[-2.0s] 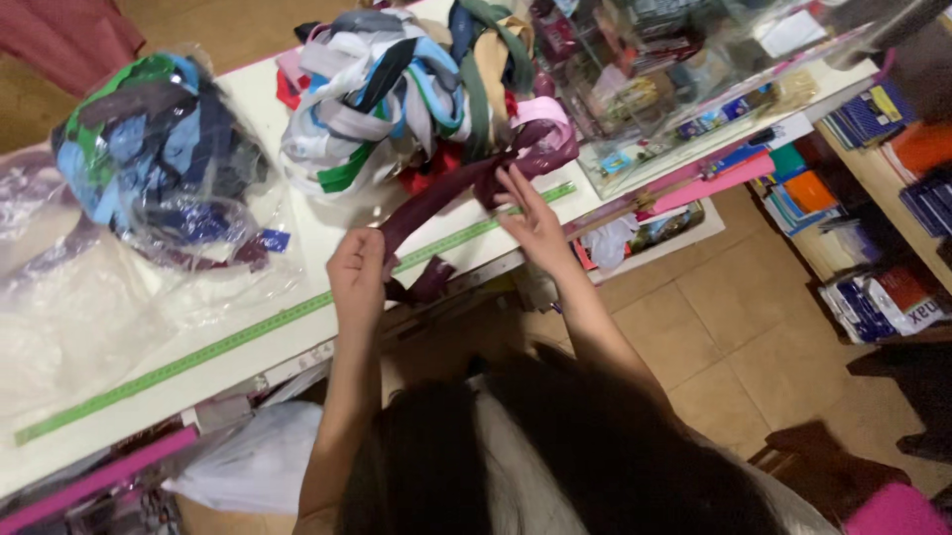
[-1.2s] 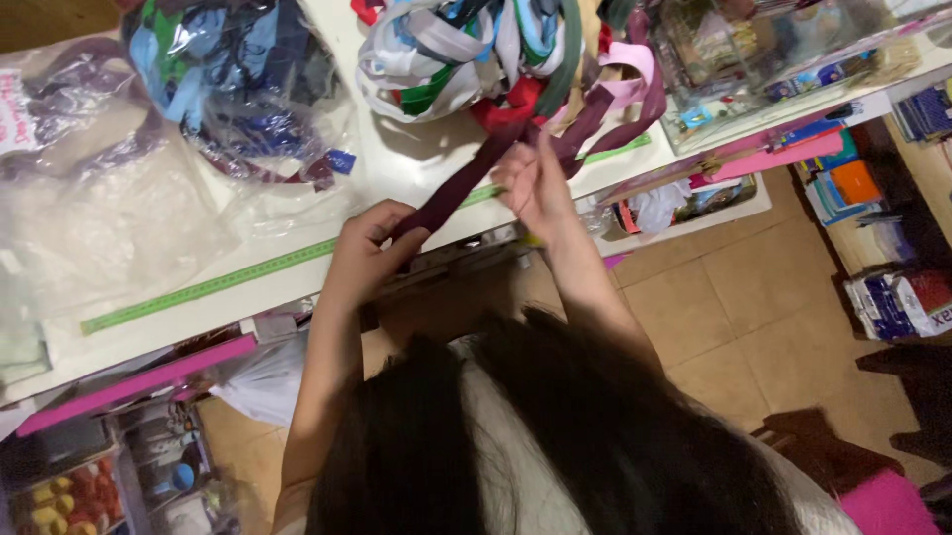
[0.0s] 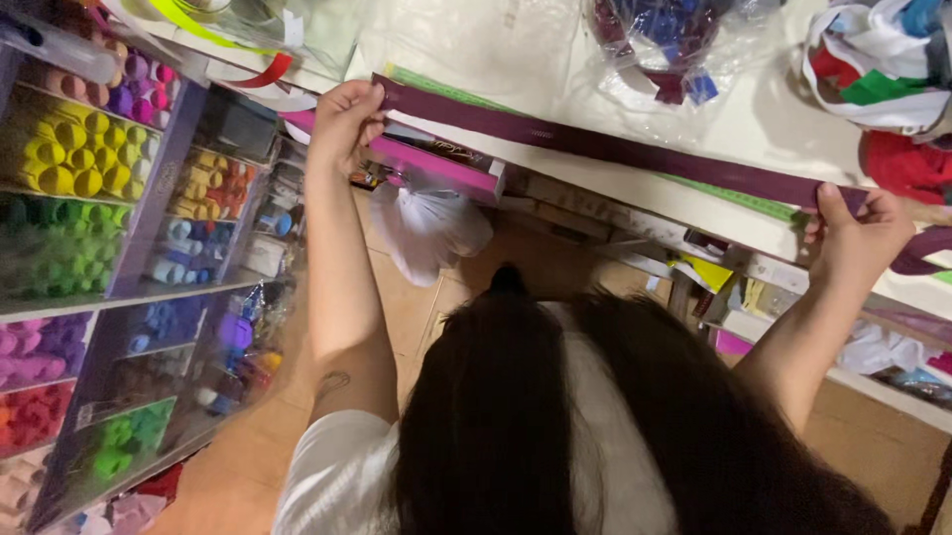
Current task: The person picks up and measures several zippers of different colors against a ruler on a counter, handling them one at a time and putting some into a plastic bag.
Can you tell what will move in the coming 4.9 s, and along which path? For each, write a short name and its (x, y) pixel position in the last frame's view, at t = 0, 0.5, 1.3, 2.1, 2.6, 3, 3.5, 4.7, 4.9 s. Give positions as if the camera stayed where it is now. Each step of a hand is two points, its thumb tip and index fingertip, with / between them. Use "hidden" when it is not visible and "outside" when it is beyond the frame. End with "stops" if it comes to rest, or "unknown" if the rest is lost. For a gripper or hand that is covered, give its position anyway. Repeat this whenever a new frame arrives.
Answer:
maroon zipper: (610, 147) (604, 150) (628, 153) (581, 138) (602, 140) (613, 144) (633, 155) stops
left hand: (382, 90)/(381, 93) (399, 83)/(398, 87) (444, 106)/(451, 119) (390, 65)/(407, 69) (385, 78)/(401, 80) (384, 78)/(395, 83) (415, 69)/(420, 77) (430, 84)/(428, 84) (432, 89)/(427, 92)
right hand: (825, 181)/(841, 206) (804, 165)/(813, 170) (473, 89)/(446, 60) (774, 191)/(764, 172) (643, 153)/(638, 142) (403, 84)/(408, 75) (449, 87)/(452, 97) (439, 103)/(457, 103) (445, 113)/(455, 106)

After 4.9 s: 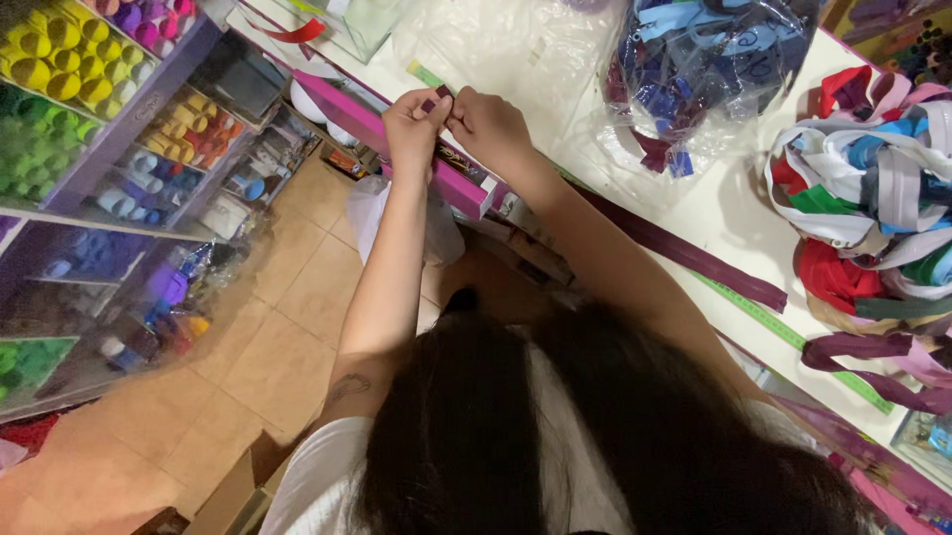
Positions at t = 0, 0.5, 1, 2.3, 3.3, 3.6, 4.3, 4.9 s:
maroon zipper: (607, 210) (609, 206) (618, 211) (583, 192) (586, 187) (592, 191) (575, 175) (556, 178)
left hand: (448, 97)/(443, 97) (440, 95)/(439, 94) (438, 97)/(436, 95) (443, 79)/(442, 72) (701, 271)/(700, 253) (701, 255)/(696, 255) (641, 211)/(635, 218) (406, 85)/(399, 95)
right hand: (454, 121)/(464, 118) (458, 118)/(476, 136) (501, 150)/(522, 169) (701, 261)/(704, 284) (725, 259)/(717, 277) (710, 269)/(704, 258) (695, 261)/(704, 258) (695, 261)/(706, 261)

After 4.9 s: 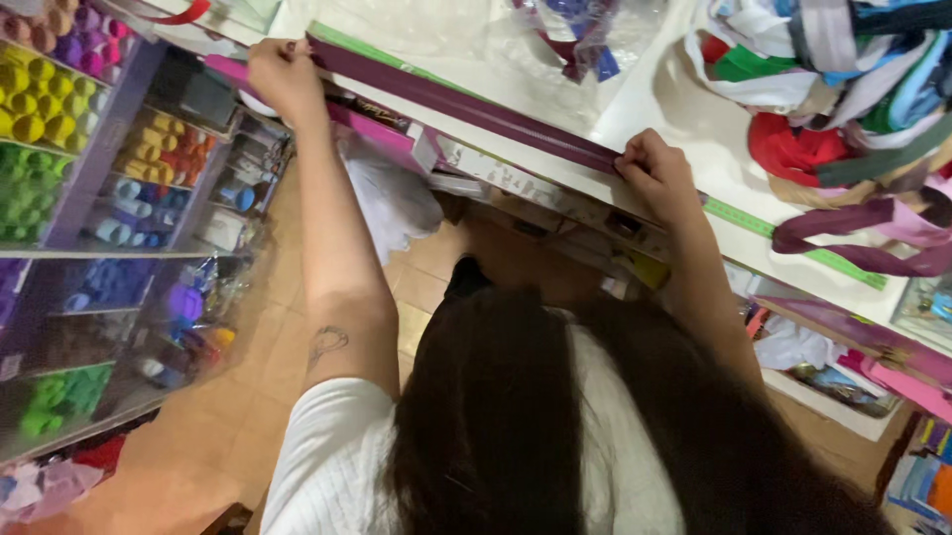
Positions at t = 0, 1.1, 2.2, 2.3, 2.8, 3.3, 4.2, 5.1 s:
maroon zipper: (464, 107) (478, 109) (490, 119) (492, 119) (487, 109) (480, 138) (372, 79) (354, 98)
left hand: (302, 47)/(296, 58) (316, 33)/(311, 30) (332, 42)/(325, 37) (331, 45)/(327, 40) (372, 61)/(360, 43) (452, 133)/(465, 123) (377, 87)/(364, 58) outside
right hand: (623, 163)/(632, 160) (639, 205)/(642, 192) (659, 228)/(672, 207) (662, 228)/(670, 208) (618, 200)/(639, 183) (524, 174)/(532, 154) (374, 120)/(385, 99) (351, 87)/(352, 88)

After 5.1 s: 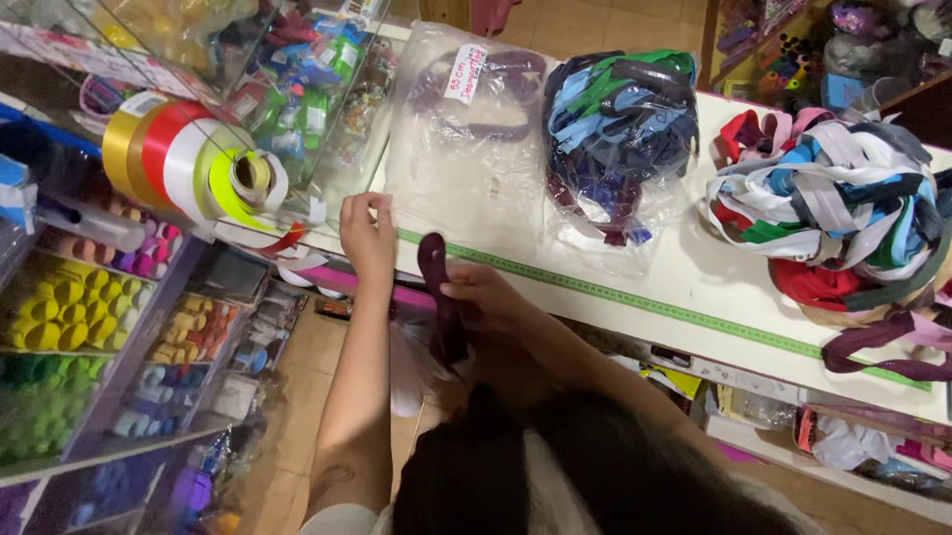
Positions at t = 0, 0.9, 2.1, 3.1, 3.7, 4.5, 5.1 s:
maroon zipper: (440, 294) (498, 94) hidden hidden hidden hidden hidden
maroon zipper: (878, 348) (878, 348) (878, 348) (849, 380) (854, 367) (675, 328) (543, 358)
clear plastic bag with white label: (469, 149) (477, 129) (470, 173) stops
left hand: (388, 203)/(380, 202) (394, 191)/(390, 196) (441, 254)/(415, 236) (879, 387)/(877, 385) (806, 410)/(866, 402) (663, 333)/(665, 311) (484, 346)/(458, 334)
right hand: (440, 287)/(437, 285) (488, 78)/(492, 77) (556, 334)/(533, 317) (935, 418)/(920, 412) outside (712, 375)/(706, 344) (590, 391)/(587, 404)

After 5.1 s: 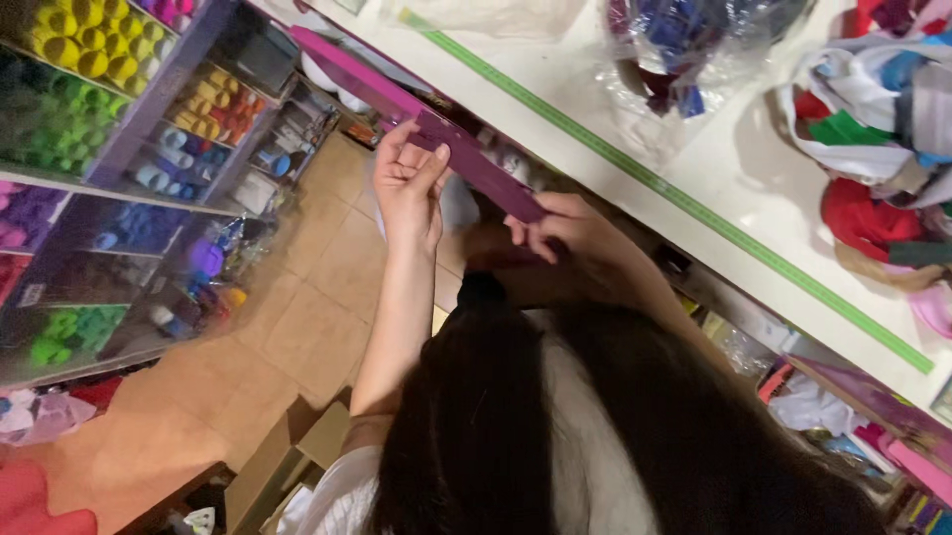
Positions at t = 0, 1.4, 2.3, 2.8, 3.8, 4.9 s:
maroon zipper: (503, 190) (588, 129) (569, 138) (585, 147) (587, 124) (615, 145)
left hand: (441, 151)/(417, 130) (427, 49)/(407, 24) (418, 41)/(407, 15) (423, 34)/(419, 31) (425, 13)/(410, 15) (673, 199)/(676, 193)
right hand: (526, 222)/(520, 236) (611, 160)/(613, 151) (426, 62)/(441, 58) (439, 65)/(459, 76) (718, 220)/(718, 239) (704, 262)/(716, 241)

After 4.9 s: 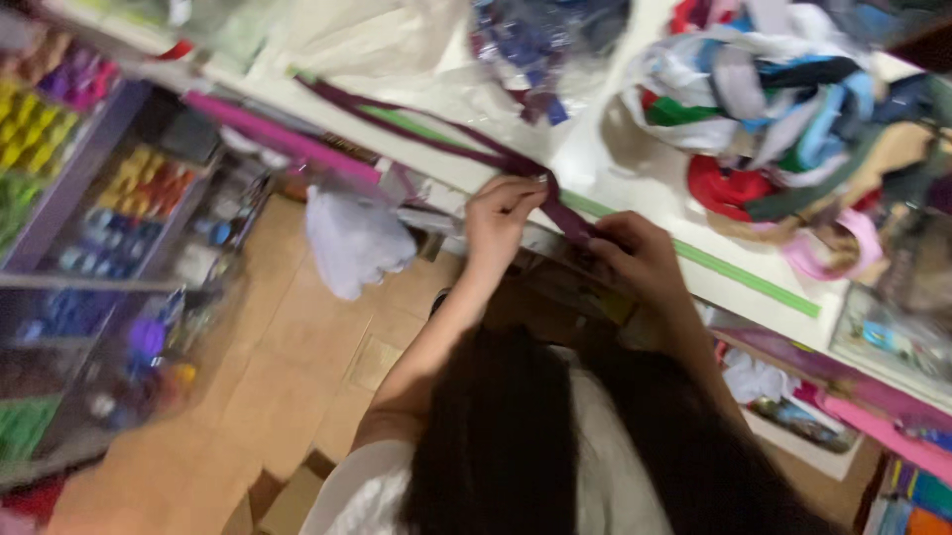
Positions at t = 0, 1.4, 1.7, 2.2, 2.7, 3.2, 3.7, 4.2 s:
maroon zipper: (469, 144) (469, 162) (460, 156) (460, 162) (445, 166) (443, 153) (434, 148) (334, 82)
left hand: (540, 188)/(540, 182) (299, 83)/(286, 76) (295, 79)/(289, 77) (298, 83)/(292, 75) (288, 99)/(285, 85) (370, 133)/(371, 114) (405, 136)/(403, 133) (352, 96)/(342, 68)
right hand: (590, 244)/(597, 224) (612, 224)/(617, 220) (611, 221)/(617, 221) (606, 250)/(627, 235) (609, 256)/(624, 236) (525, 212)/(541, 201) (463, 183)/(466, 173) (364, 130)/(370, 117)

